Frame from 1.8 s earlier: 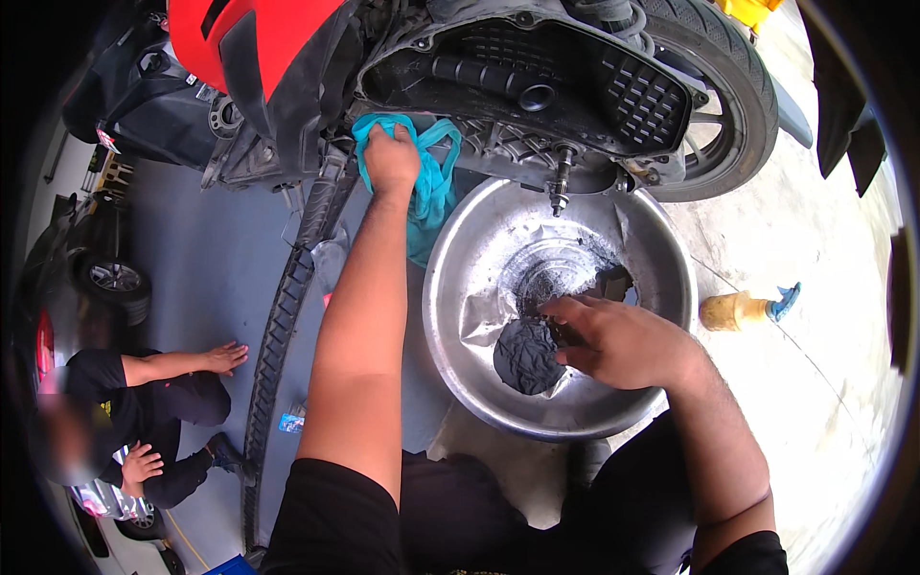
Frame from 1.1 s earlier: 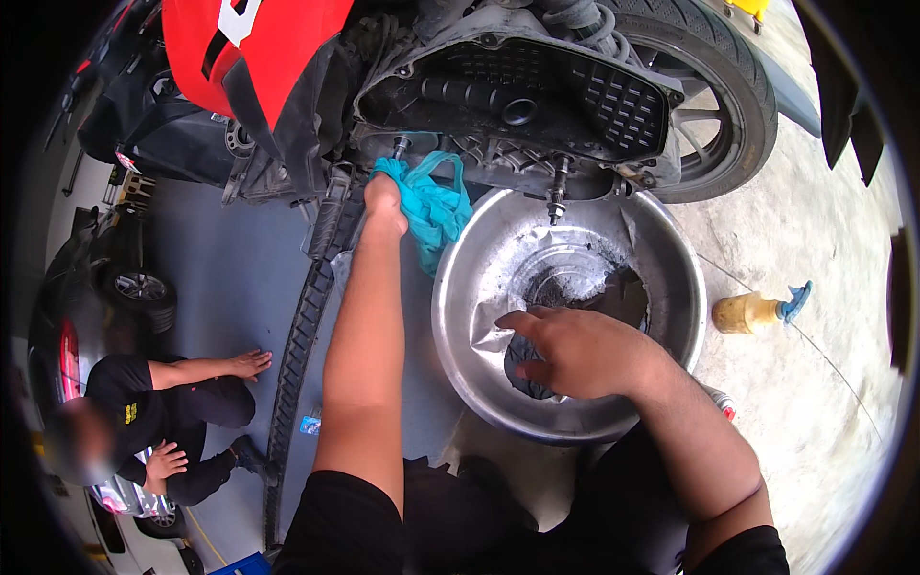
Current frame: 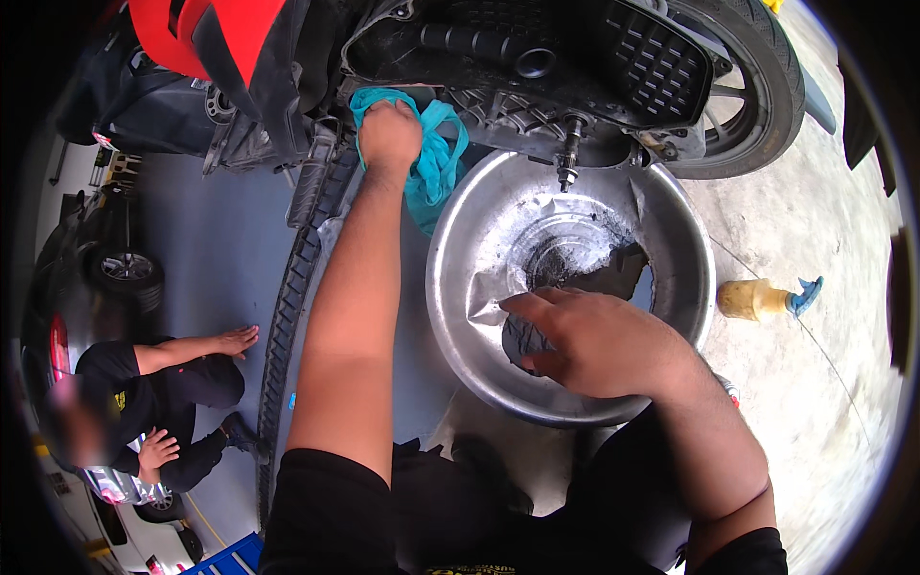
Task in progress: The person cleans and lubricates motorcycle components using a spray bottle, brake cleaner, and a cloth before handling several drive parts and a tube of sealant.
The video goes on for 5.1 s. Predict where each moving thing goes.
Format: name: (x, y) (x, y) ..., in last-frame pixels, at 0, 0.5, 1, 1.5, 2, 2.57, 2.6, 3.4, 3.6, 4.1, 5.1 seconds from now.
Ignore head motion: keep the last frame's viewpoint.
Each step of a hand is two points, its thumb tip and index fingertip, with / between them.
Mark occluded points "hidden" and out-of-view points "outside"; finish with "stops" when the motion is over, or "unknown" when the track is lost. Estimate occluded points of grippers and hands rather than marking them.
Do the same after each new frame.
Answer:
teal cloth: (430, 152) (433, 158) (436, 161) (440, 145) (433, 164) (421, 155) (422, 156) (312, 344) (357, 357) (379, 394) (404, 370)
left hand: (399, 103)/(383, 111) (404, 110)/(394, 118) (410, 121)/(394, 125) (398, 100)/(394, 109) (391, 128)/(410, 124) (407, 109)/(398, 118) (402, 112)/(396, 122) (320, 353)/(304, 330) (372, 387)/(368, 370) (390, 400)/(363, 373) (410, 379)/(390, 350)
right hand: (537, 362)/(520, 307) (535, 342)/(518, 292) (537, 334)/(523, 284) (541, 346)/(527, 295) (546, 338)/(530, 291) (551, 362)/(535, 312) (553, 359)/(537, 310) (303, 310)/(298, 326) (346, 333)/(342, 336) (345, 363)/(352, 365) (380, 343)/(383, 338)

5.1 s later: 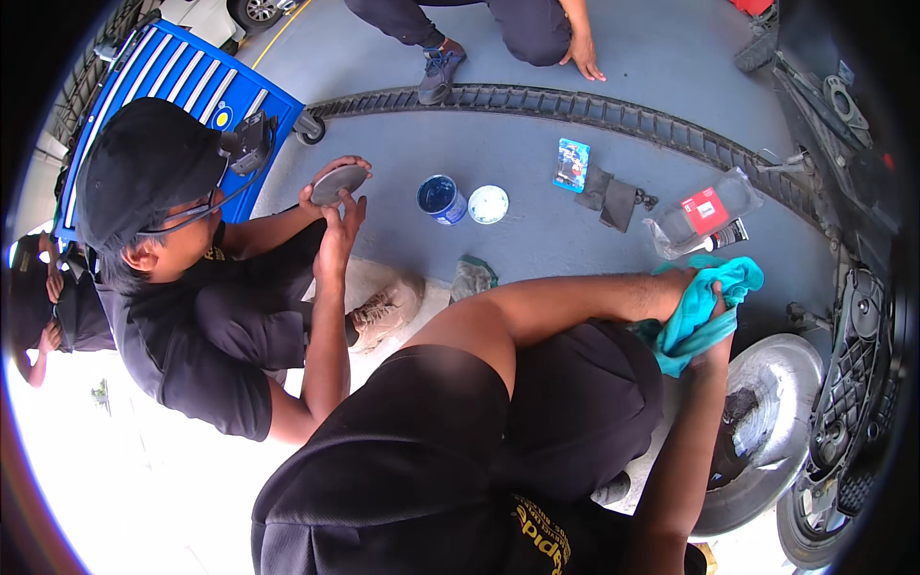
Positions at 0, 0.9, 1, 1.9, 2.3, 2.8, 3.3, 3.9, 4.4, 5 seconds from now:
teal cloth: (699, 309) (779, 251) (780, 270) (762, 262) (708, 264) (694, 295) stops
left hand: (698, 320)/(710, 289) (781, 146)/(781, 191) (788, 191)/(781, 226) (776, 205)/(773, 195) (724, 239)/(713, 233) (716, 289)/(706, 262) (716, 252)/(701, 233) (725, 245)/(719, 230) (695, 232)/(686, 220) (689, 225)/(677, 211)
right hand: (721, 282)/(707, 273) (820, 254)/(789, 199) (801, 232)/(790, 217) (800, 236)/(773, 223) (739, 278)/(727, 284) (763, 302)/(759, 294) (808, 329)/(808, 320) (774, 321)/(783, 314) (763, 312)/(772, 306) (821, 416)/(814, 424)

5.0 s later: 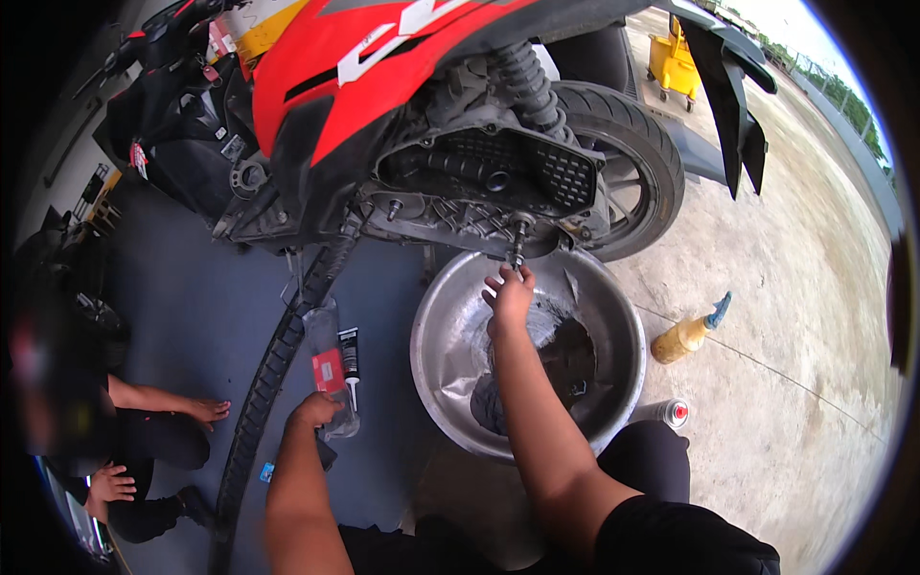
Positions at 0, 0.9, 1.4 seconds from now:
left hand: (343, 405)/(334, 410) (339, 337)/(337, 338) (288, 360)/(278, 355)
right hand: (502, 268)/(518, 266) (395, 314)/(394, 307) (475, 361)/(464, 352)

